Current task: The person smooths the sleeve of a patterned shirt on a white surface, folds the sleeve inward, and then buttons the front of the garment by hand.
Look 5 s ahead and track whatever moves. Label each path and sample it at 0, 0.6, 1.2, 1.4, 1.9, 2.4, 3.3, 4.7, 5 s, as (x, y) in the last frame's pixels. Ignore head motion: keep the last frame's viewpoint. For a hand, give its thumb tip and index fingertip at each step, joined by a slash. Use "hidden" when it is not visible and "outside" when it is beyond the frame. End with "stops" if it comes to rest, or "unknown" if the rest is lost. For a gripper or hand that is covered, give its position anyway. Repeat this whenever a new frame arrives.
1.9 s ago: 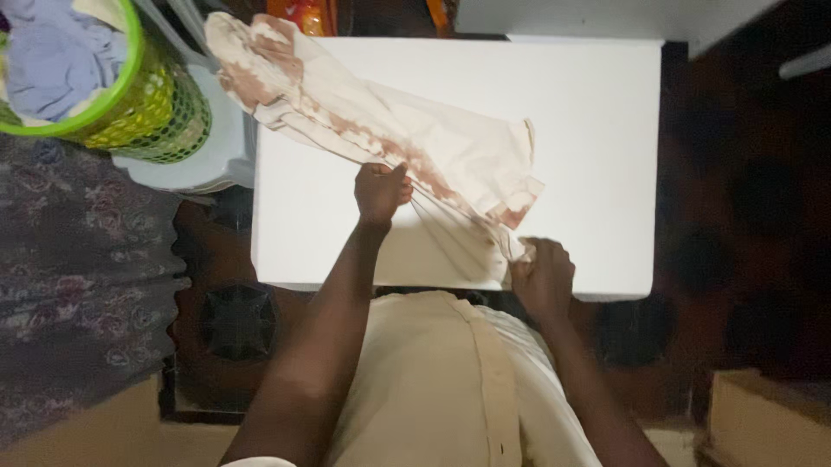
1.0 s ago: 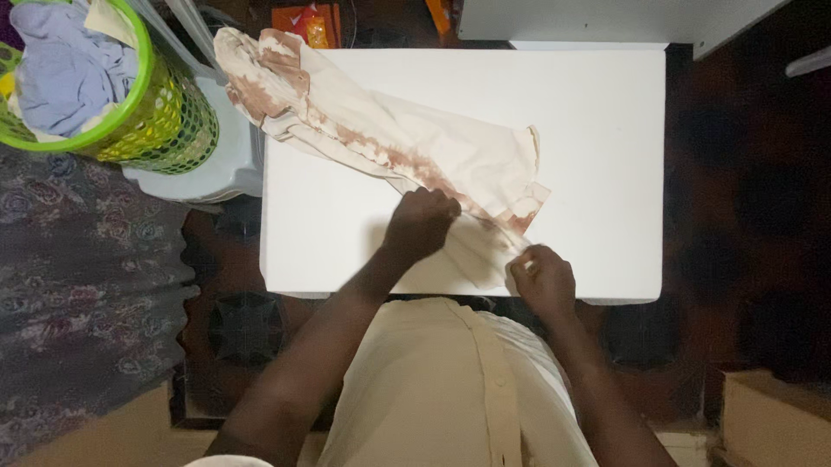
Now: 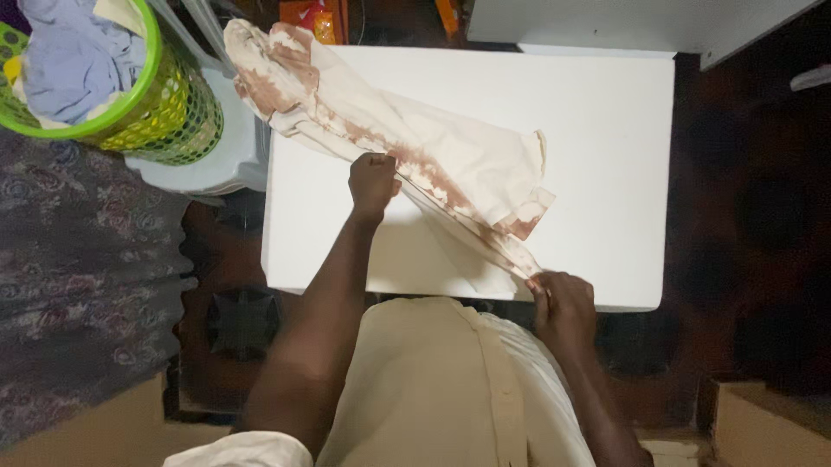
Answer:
cream shirt with brown pattern: (410, 156) (406, 158) (441, 149) (439, 144) (440, 156) (438, 161) (446, 152) (424, 143) (431, 145)
left hand: (393, 154)/(391, 163) (356, 109)/(337, 97) (440, 135)/(424, 143) (474, 227)/(451, 234) (427, 248)/(423, 252) (442, 257)/(426, 254) (452, 221)/(443, 217) (449, 207)/(447, 200) (448, 205)/(445, 200)
right hand: (534, 284)/(534, 279) (534, 301)/(531, 297) (493, 248)/(498, 247) (490, 247)/(494, 240) (541, 231)/(529, 226) (493, 261)/(490, 242) (485, 235)/(491, 229) (459, 209)/(459, 207) (462, 209)/(461, 207)

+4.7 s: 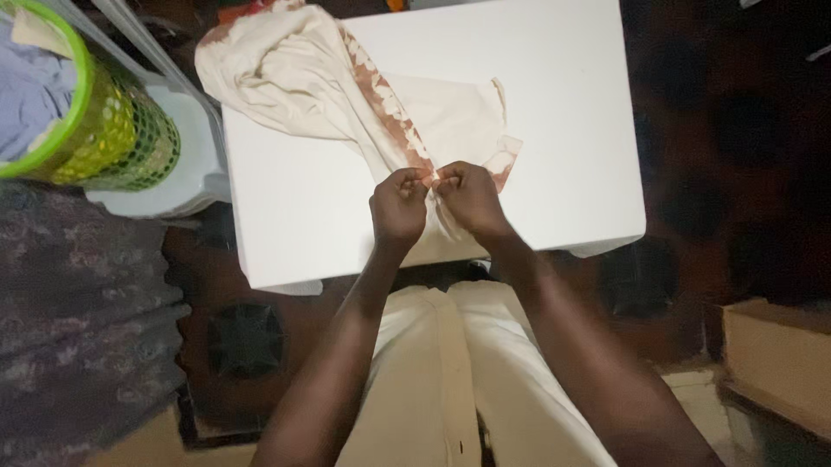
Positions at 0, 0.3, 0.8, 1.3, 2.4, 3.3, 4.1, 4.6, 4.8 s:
cream shirt with brown pattern: (392, 114) (399, 114) (410, 124) (410, 122) (401, 120) (403, 126) (402, 125) (391, 125) (392, 125)
left hand: (429, 178)/(425, 171) (427, 176)/(423, 172) (427, 181)/(422, 175) (431, 183)/(427, 180) (430, 178)/(429, 172) (427, 172)/(421, 167) (438, 217)/(428, 208) (394, 199)/(396, 192) (407, 176)/(402, 174)
right hand: (440, 180)/(439, 178) (442, 178)/(441, 177) (448, 178)/(445, 178) (442, 181)/(447, 177) (449, 179)/(442, 172) (433, 184)/(441, 179) (425, 171)/(437, 175) (416, 177)/(415, 176) (415, 179)/(415, 177)

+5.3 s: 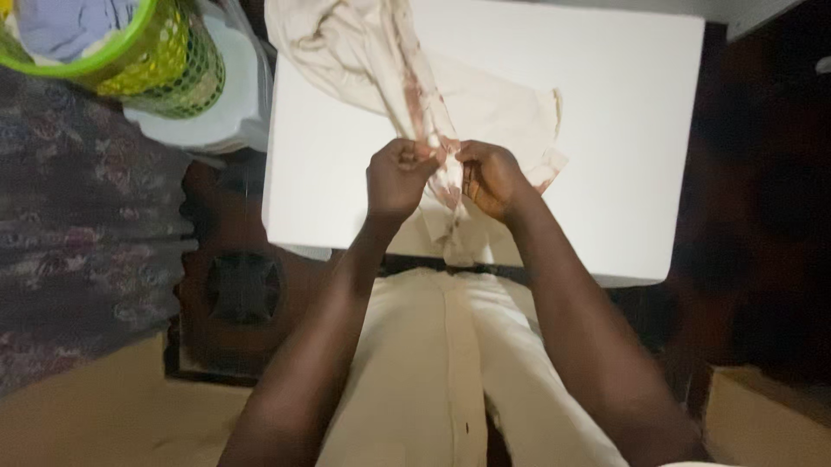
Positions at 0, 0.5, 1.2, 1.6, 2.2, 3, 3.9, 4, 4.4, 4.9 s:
cream shirt with brown pattern: (426, 104) (425, 89) (419, 102) (420, 104) (424, 101) (418, 100) (436, 118) stops
left hand: (442, 152)/(428, 154) (434, 144)/(431, 138) (436, 154)/(443, 150) (436, 146)/(443, 153) (434, 156)/(444, 161) (436, 179)/(428, 167) (449, 175)/(445, 171) (448, 177)/(447, 175) (452, 178)/(443, 178) (436, 180)/(434, 177)
right hand: (461, 150)/(454, 150) (441, 141)/(443, 140) (449, 157)/(449, 150) (443, 173)/(442, 161) (452, 161)/(451, 160) (450, 175)/(451, 179) (461, 164)/(454, 159) (460, 171)/(450, 161) (457, 178)/(455, 167) (466, 176)/(471, 173)

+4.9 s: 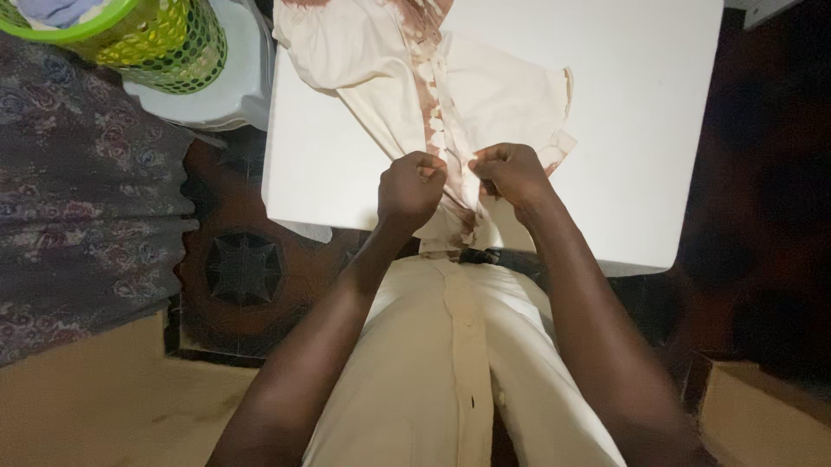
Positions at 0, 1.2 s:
left hand: (441, 171)/(438, 168) (451, 157)/(449, 150)

